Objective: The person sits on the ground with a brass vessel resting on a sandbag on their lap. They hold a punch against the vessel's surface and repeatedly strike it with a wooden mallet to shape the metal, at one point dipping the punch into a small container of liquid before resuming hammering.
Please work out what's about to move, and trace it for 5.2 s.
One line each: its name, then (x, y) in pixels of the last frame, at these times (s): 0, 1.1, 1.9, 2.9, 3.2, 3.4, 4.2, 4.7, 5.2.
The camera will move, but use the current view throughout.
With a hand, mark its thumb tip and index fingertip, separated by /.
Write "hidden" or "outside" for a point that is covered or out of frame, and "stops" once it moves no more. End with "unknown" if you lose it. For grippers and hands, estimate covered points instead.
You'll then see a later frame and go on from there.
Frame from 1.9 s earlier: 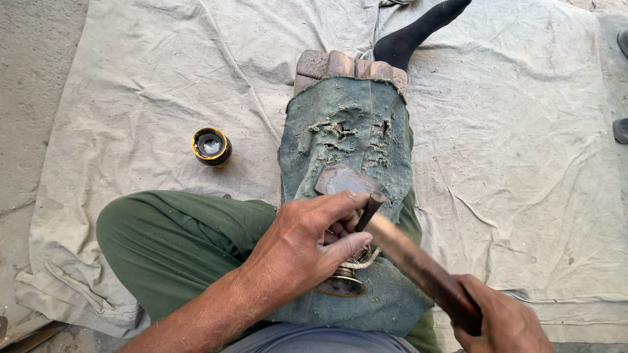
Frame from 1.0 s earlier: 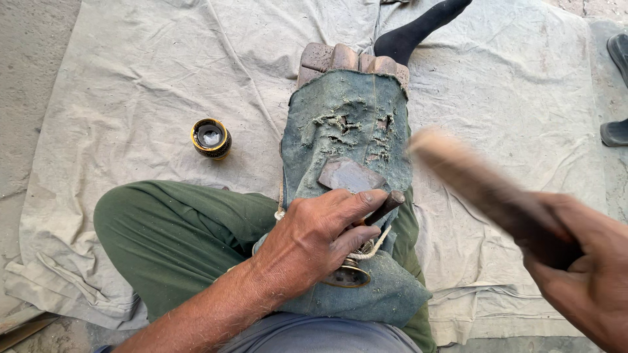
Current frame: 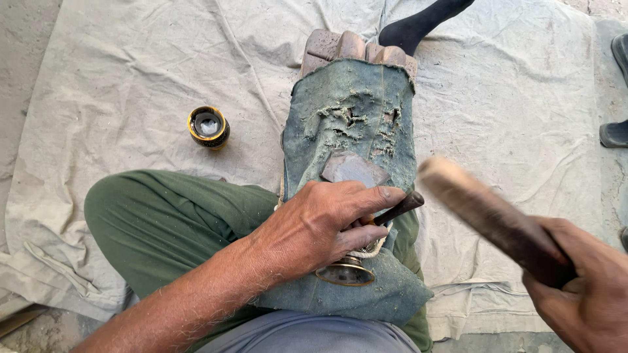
wooden mallet: (496, 222) (543, 218) (546, 176) (552, 159) (497, 210) (500, 211) (548, 193) (449, 233) (449, 168)
dark metal punch: (397, 210) (401, 214) (375, 200) (380, 200) (384, 203) (385, 200) (387, 203) (353, 188) (356, 191)
left hand: (383, 237)/(402, 195) (382, 240)/(412, 198) (375, 226)/(376, 181) (372, 231)/(384, 185) (372, 232)/(389, 186) (373, 231)/(389, 183) (373, 231)/(397, 183) (358, 221)/(357, 176) (360, 221)/(356, 172)
right hand: (520, 260)/(521, 228) (521, 269)/(534, 236) (534, 247)/(543, 219) (529, 231)/(543, 201) (543, 252)/(531, 214) (539, 253)/(528, 218) (535, 253)/(547, 226) (504, 287)/(489, 237) (516, 202)/(510, 156)

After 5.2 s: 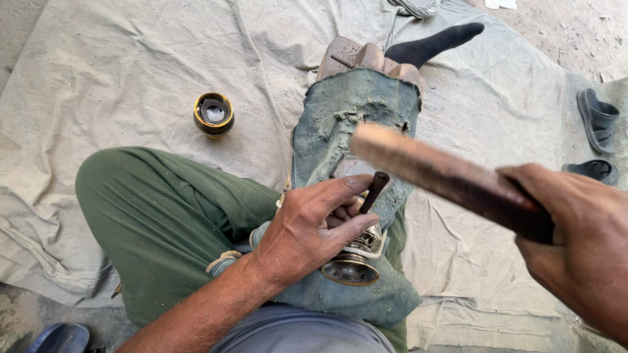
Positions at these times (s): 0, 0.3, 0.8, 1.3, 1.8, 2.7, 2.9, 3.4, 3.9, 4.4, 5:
wooden mallet: (453, 183) (490, 143) (503, 188) (495, 201) (565, 176) (454, 176) (460, 181) (477, 166) (535, 133) (496, 191) (492, 183)
dark metal punch: (372, 194) (374, 196) (379, 197) (381, 198) (383, 200) (355, 192) (356, 193) (359, 194) (363, 195) (365, 197) (348, 189)
left hand: (372, 224)/(375, 177) (374, 223)/(380, 179) (376, 227)/(384, 182) (374, 227)/(385, 184) (373, 228)/(389, 184) (360, 222)/(356, 179) (361, 223)/(358, 177) (363, 225)/(361, 178) (362, 225)/(367, 182) (363, 225)/(371, 181) (355, 219)/(352, 178)
right hand: (511, 220)/(510, 179) (507, 224)/(509, 186) (523, 242)/(522, 205) (532, 255)/(533, 212) (529, 257)/(527, 227) (521, 195)/(518, 165) (517, 200)/(518, 174) (526, 214)/(526, 177) (530, 221)/(532, 197) (527, 222)/(531, 197) (513, 238)/(523, 197)

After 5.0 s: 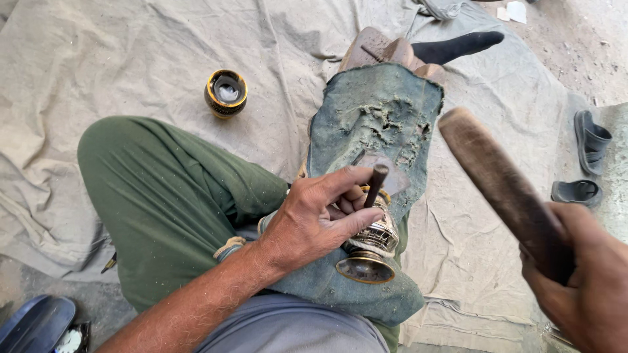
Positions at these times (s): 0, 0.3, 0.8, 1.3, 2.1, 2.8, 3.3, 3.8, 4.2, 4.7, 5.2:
wooden mallet: (508, 194) (539, 156) (476, 166) (508, 141) (474, 182) (516, 162) (501, 192) (463, 257) (508, 244) (525, 205) (503, 218)
dark metal punch: (374, 187) (363, 185) (370, 189) (372, 191) (376, 194) (379, 195) (356, 172) (431, 203) (441, 210) (434, 208) (438, 213)
left hand: (378, 218)/(378, 176) (372, 216)/(365, 179) (373, 220)/(370, 175) (376, 222)/(377, 177) (376, 222)/(381, 180) (377, 226)/(386, 184) (364, 198)/(364, 161) (416, 234)/(439, 194) (420, 237)/(449, 202) (415, 237)/(438, 201) (418, 240)/(459, 205)
right hand: (524, 250)/(538, 211) (537, 225)/(556, 185) (535, 202)/(534, 177) (547, 200)/(557, 161) (538, 225)/(538, 183) (536, 222)/(556, 184) (510, 254)/(533, 219) (431, 296)/(447, 275) (453, 279)/(470, 262) (508, 255)/(504, 237) (505, 257)/(509, 235)

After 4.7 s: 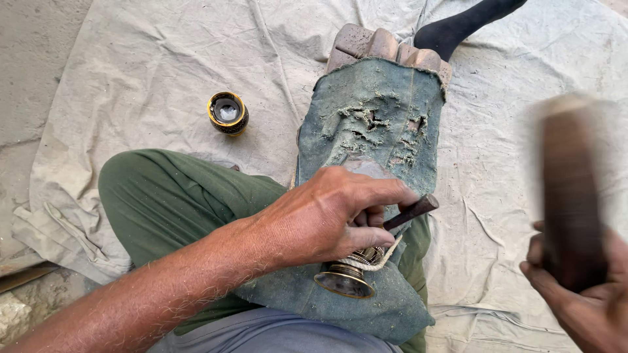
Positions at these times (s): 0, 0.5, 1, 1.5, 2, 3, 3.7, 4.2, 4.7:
wooden mallet: (571, 196) (539, 214) (507, 195) (537, 159) (577, 87) (432, 158) (498, 143) (403, 273) (421, 281)
dark metal punch: (409, 213) (410, 220) (388, 200) (376, 196) (369, 199) (351, 198) (276, 185) (349, 278) (302, 244)
engraved brass vase with flared foot: (354, 259) (354, 259) (354, 259) (354, 259) (354, 259) (354, 259) (354, 259) (354, 259) (351, 238)
left hand: (389, 247)/(414, 205) (388, 252)/(433, 209) (375, 238)/(399, 190) (363, 234)/(387, 184) (362, 234)/(384, 185) (346, 232)/(357, 189) (296, 224)/(293, 184) (342, 295)/(348, 265) (319, 271)/(315, 248)
right hand: (552, 259)/(547, 237) (545, 262)/(550, 235) (547, 248)/(554, 210) (545, 228)/(549, 195) (505, 208)/(516, 154) (513, 197)/(518, 163) (500, 229)/(524, 221) (406, 322)/(412, 308) (354, 279)/(366, 270)

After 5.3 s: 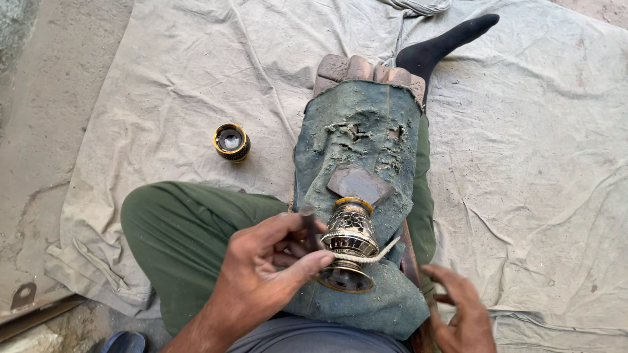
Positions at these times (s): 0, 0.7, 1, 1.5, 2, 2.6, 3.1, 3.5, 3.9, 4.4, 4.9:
wooden mallet: (412, 270) (533, 263) (556, 278) (552, 267) (494, 276) (514, 284) (496, 288) (498, 293) (531, 296) (558, 281) (549, 214)
dark metal punch: (311, 230) (429, 237) (427, 237) (428, 238) (429, 242) (429, 243) (430, 246) (432, 249) (432, 249) (411, 221) (419, 226)
left hand: (325, 261)/(321, 230) (402, 254)/(432, 230) (400, 253)/(429, 233) (400, 260)/(432, 230) (399, 262)/(436, 234) (397, 264)/(437, 237) (397, 267)/(442, 239) (400, 269)/(445, 242) (400, 266)/(443, 240) (398, 249)/(413, 212) (397, 252)/(424, 216)
right hand: (426, 298)/(428, 260) (450, 316)/(474, 299) (462, 313)/(482, 297) (485, 318)/(505, 294) (476, 325)/(497, 315) (473, 334)/(492, 323) (477, 334)/(499, 326) (476, 338)/(496, 327) (464, 336)/(487, 325) (489, 310)/(512, 282) (499, 271)/(512, 254)

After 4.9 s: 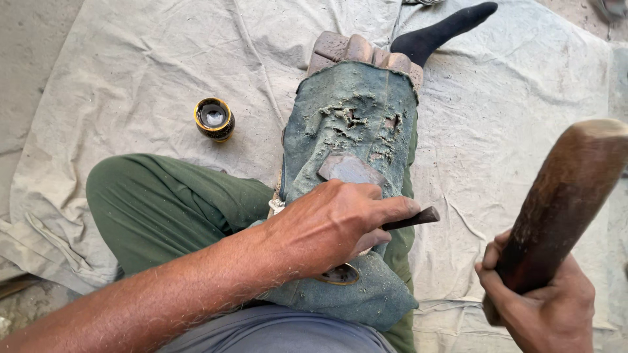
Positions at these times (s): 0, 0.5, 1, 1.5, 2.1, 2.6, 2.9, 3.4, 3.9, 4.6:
wooden mallet: (554, 216) (513, 247) (504, 248) (542, 267) (496, 259) (531, 273) (556, 278) (544, 230) (511, 163) (578, 181)
dark metal punch: (410, 220) (414, 221) (414, 224) (417, 226) (416, 229) (418, 230) (419, 231) (377, 194) (391, 203) (396, 206)
left hand: (386, 245)/(417, 209) (384, 245)/(422, 209) (386, 248)/(425, 215) (385, 249)/(427, 216) (383, 253)/(429, 222) (384, 251)/(427, 222) (388, 248)/(429, 221) (372, 229)/(379, 186) (373, 233)/(390, 192) (377, 234)/(402, 192)
right hand: (478, 267)/(492, 250) (486, 289)/(501, 279) (480, 290)/(492, 274) (478, 293)/(491, 286) (479, 300)/(491, 287) (477, 299)/(491, 290) (471, 304)/(485, 290) (486, 281)/(503, 262) (485, 232)/(500, 205) (502, 259)/(518, 231)

